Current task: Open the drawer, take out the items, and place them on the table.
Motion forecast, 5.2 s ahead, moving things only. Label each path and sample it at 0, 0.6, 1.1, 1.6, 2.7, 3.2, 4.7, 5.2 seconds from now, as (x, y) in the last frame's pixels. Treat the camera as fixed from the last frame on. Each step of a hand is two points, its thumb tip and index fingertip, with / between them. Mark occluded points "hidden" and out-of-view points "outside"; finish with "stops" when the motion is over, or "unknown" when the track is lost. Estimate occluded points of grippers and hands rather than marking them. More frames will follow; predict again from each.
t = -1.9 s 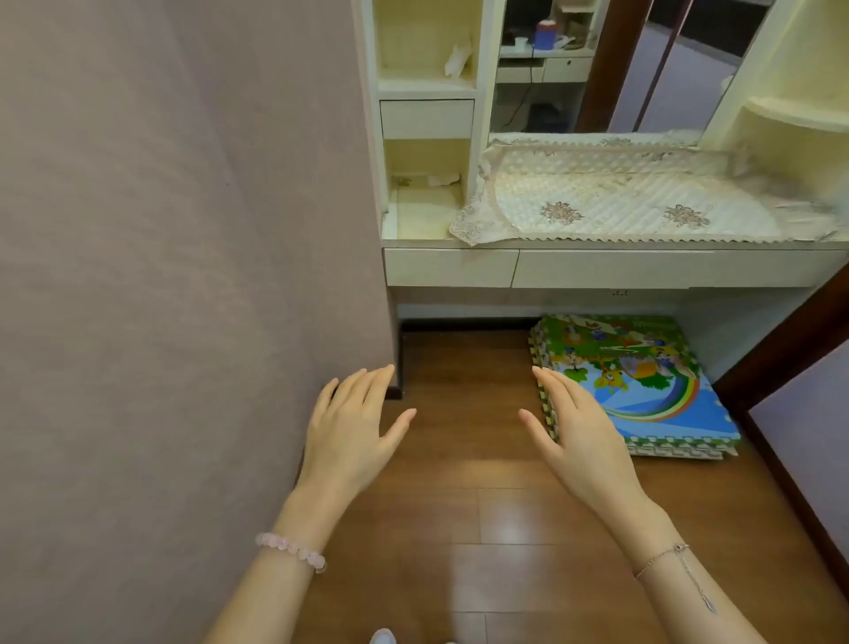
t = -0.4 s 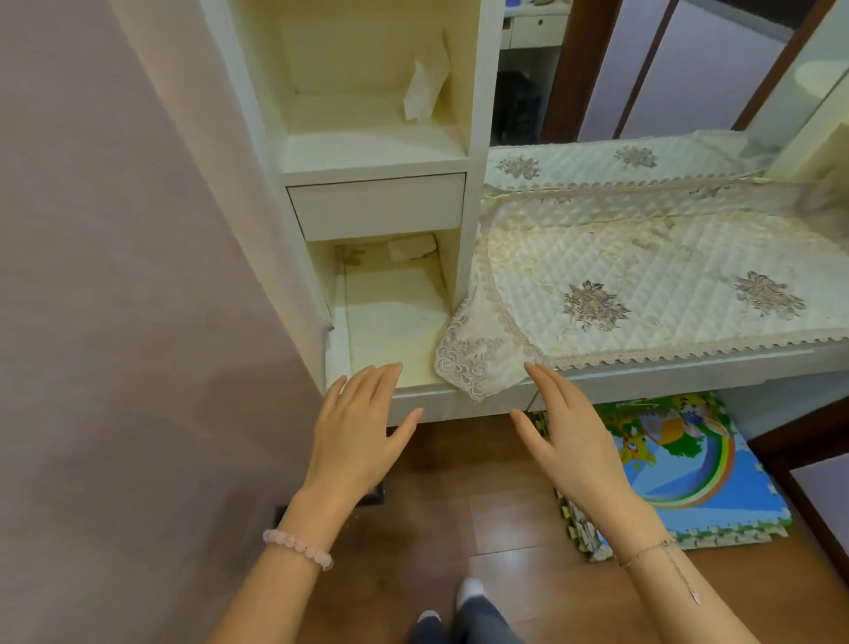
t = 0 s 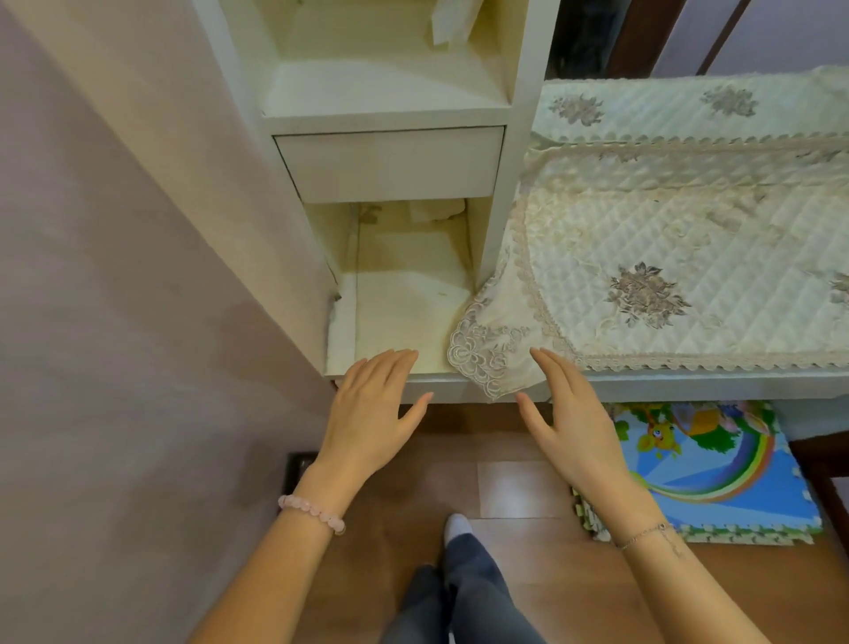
small cream wooden drawer: (448, 390) (448, 390) (448, 390) (444, 397) (462, 481) (454, 479) stops
left hand: (426, 393)/(413, 351) (422, 388)/(415, 357) (410, 395)/(413, 360) (399, 404)/(410, 366) (390, 436)/(396, 387) (381, 475)/(389, 425) (376, 481)/(373, 434) (409, 463)/(402, 429)
right hand: (517, 391)/(532, 344) (483, 433)/(490, 409) (484, 419)/(459, 409) (489, 428)/(456, 406) (499, 577)/(462, 544) (503, 580)/(482, 557) (457, 481)/(477, 441) (470, 459)/(484, 425)

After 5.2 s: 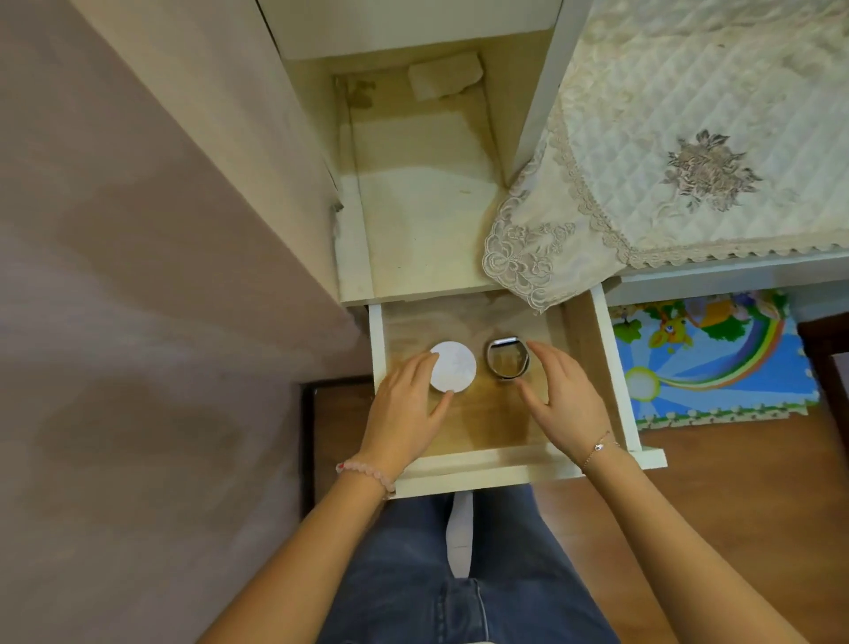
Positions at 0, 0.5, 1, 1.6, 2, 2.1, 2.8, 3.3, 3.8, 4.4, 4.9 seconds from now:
round white cosmetic jar: (451, 367) (451, 367) (456, 366) (462, 360) (470, 342) (476, 333) (597, 232) (609, 184) (616, 188) stops
smart band with grey strap: (507, 357) (507, 357) (509, 362) (520, 363) (545, 359) (561, 349) (694, 240) (674, 178) (671, 185) stops
left hand: (450, 388)/(437, 353) (458, 376)/(425, 347) (462, 378)/(435, 352) (454, 365)/(435, 346) (459, 350)/(441, 324) (463, 340)/(446, 315) (585, 238)/(566, 222) (598, 189)/(580, 181) (601, 184)/(581, 176) (667, 225)/(635, 185) (753, 265)/(732, 214)
right hand: (516, 378)/(527, 340) (518, 357)/(533, 345) (527, 357)/(526, 355) (532, 360)/(540, 357) (560, 352)/(570, 349) (580, 345)/(591, 343) (717, 231)/(712, 227) (695, 172)/(689, 170) (706, 187)/(702, 175) (749, 219)/(774, 172) (834, 267)/outside

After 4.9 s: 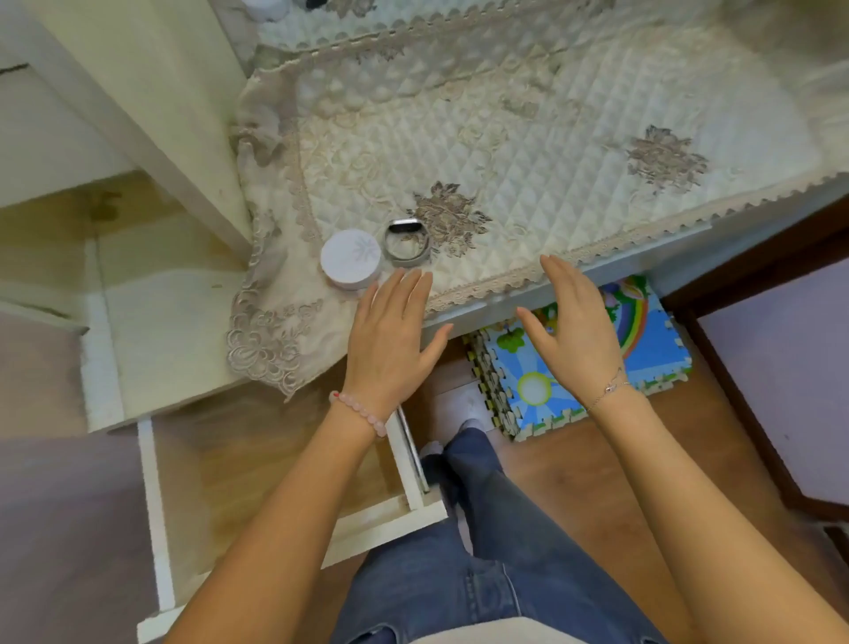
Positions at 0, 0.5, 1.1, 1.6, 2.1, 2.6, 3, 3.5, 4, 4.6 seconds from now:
wide cream wooden drawer: (577, 279) (577, 279) (577, 279) (562, 291) (570, 324) (577, 355) (589, 350) stops
left hand: (446, 321)/(424, 275) (528, 307)/(512, 265) (510, 302)/(507, 264) (505, 312)/(504, 271) (498, 321)/(498, 275) (504, 325)/(501, 281) (512, 331)/(503, 286) (547, 401)/(532, 361) (537, 435)/(512, 395) (502, 395)/(478, 364)
right hand: (519, 306)/(545, 258) (600, 311)/(622, 278) (572, 307)/(537, 308) (563, 314)/(524, 309) (590, 375)/(547, 365) (623, 429)/(571, 417) (636, 430)/(585, 422) (675, 414)/(675, 383) (648, 414)/(653, 366) (550, 369)/(548, 335)

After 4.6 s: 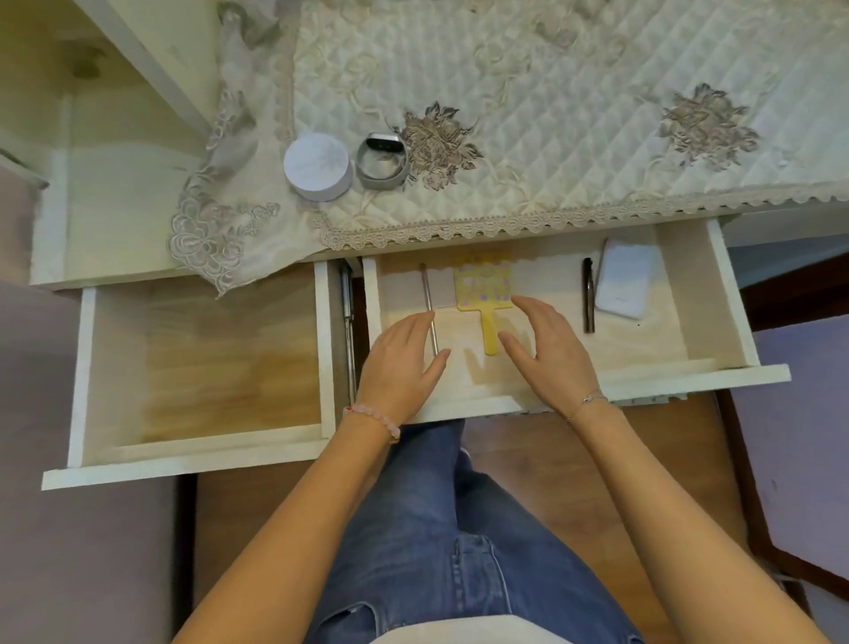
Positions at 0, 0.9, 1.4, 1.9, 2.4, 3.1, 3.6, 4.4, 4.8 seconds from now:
thin silver makeup pencil: (430, 308) (429, 294) (435, 299) (446, 305) (465, 288) (478, 192) (459, 174) (448, 144) (447, 146)
yellow hand mirror: (484, 292) (488, 299) (491, 302) (503, 301) (529, 274) (569, 238) (534, 160) (517, 122) (516, 120)
left hand: (444, 348)/(430, 311) (434, 335)/(428, 326) (434, 339)/(433, 330) (447, 348)/(448, 338) (465, 323)/(466, 314) (479, 229)/(477, 222) (461, 205)/(461, 196) (457, 169)/(453, 164) (465, 182)/(452, 153)
right hand: (502, 332)/(513, 297) (489, 322)/(502, 320) (496, 330)/(507, 327) (512, 326)/(514, 327) (539, 306)/(538, 309) (577, 270)/(576, 282) (536, 187)/(539, 193) (525, 153)/(535, 141) (538, 171)/(557, 135)

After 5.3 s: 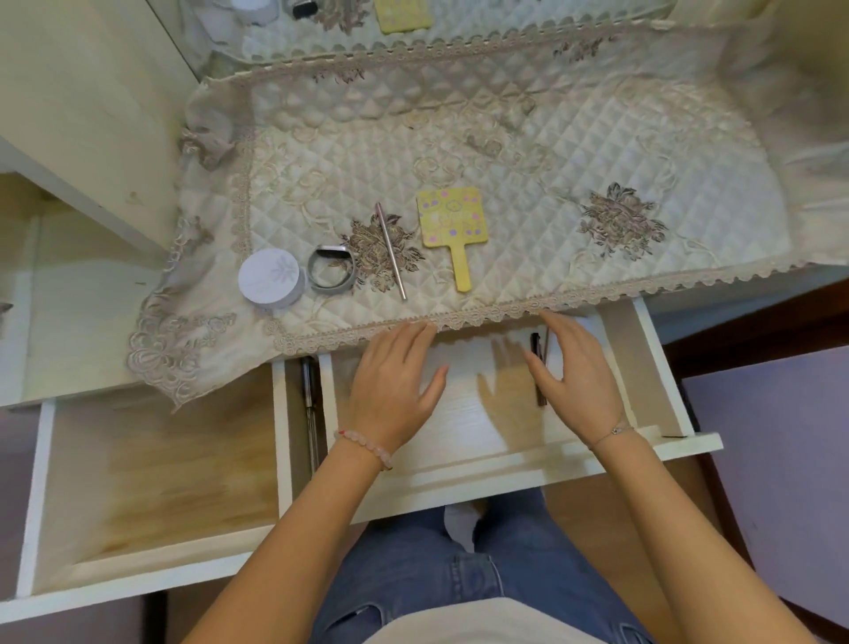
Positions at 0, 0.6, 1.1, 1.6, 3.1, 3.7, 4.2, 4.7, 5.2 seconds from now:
dark cosmetic pen: (539, 369) (539, 369) (539, 369) (535, 363) (534, 365) (534, 261) (520, 226) stops
white power bank: (557, 348) (557, 348) (557, 348) (570, 347) (599, 367) (618, 257) (582, 219) stops
left hand: (440, 367)/(428, 332) (550, 404)/(527, 370) (558, 387)/(533, 356) (540, 388)/(527, 376) (534, 400)/(532, 388) (542, 282)/(529, 274) (525, 243)/(516, 238) (535, 244)/(517, 239) (575, 280)/(550, 252)
right hand: (526, 350)/(542, 311) (608, 382)/(612, 344) (577, 373)/(590, 339) (549, 361)/(595, 333) (611, 380)/(612, 363) (631, 273)/(629, 258) (602, 233)/(594, 218) (606, 229)/(605, 221) (642, 262)/(665, 215)

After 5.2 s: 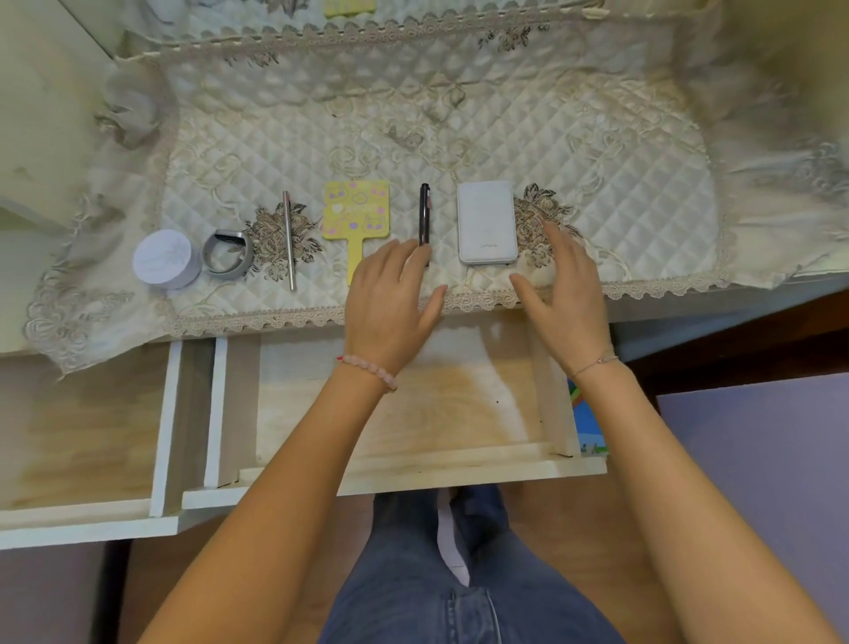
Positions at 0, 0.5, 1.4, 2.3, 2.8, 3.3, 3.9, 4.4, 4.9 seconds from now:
small cream wooden drawer: (710, 300) (710, 300) (710, 300) (710, 300) (710, 300) (678, 306) (684, 351) (684, 368) (734, 376)
left hand: (439, 283)/(421, 252) (469, 385)/(441, 331) (621, 495)/(610, 421) (734, 350)/(707, 305) (682, 291)/(683, 254) (683, 292)/(684, 256) (679, 294)/(684, 257) (676, 292)/(683, 258) (681, 330)/(692, 294)
right hand: (515, 269)/(547, 221) (543, 368)/(570, 312) (715, 531)/(774, 482) (770, 389)/(798, 353) (691, 336)/(667, 333) (680, 328)/(643, 315) (722, 427)/(672, 404) (736, 465)/(680, 441) (809, 462)/(791, 443)

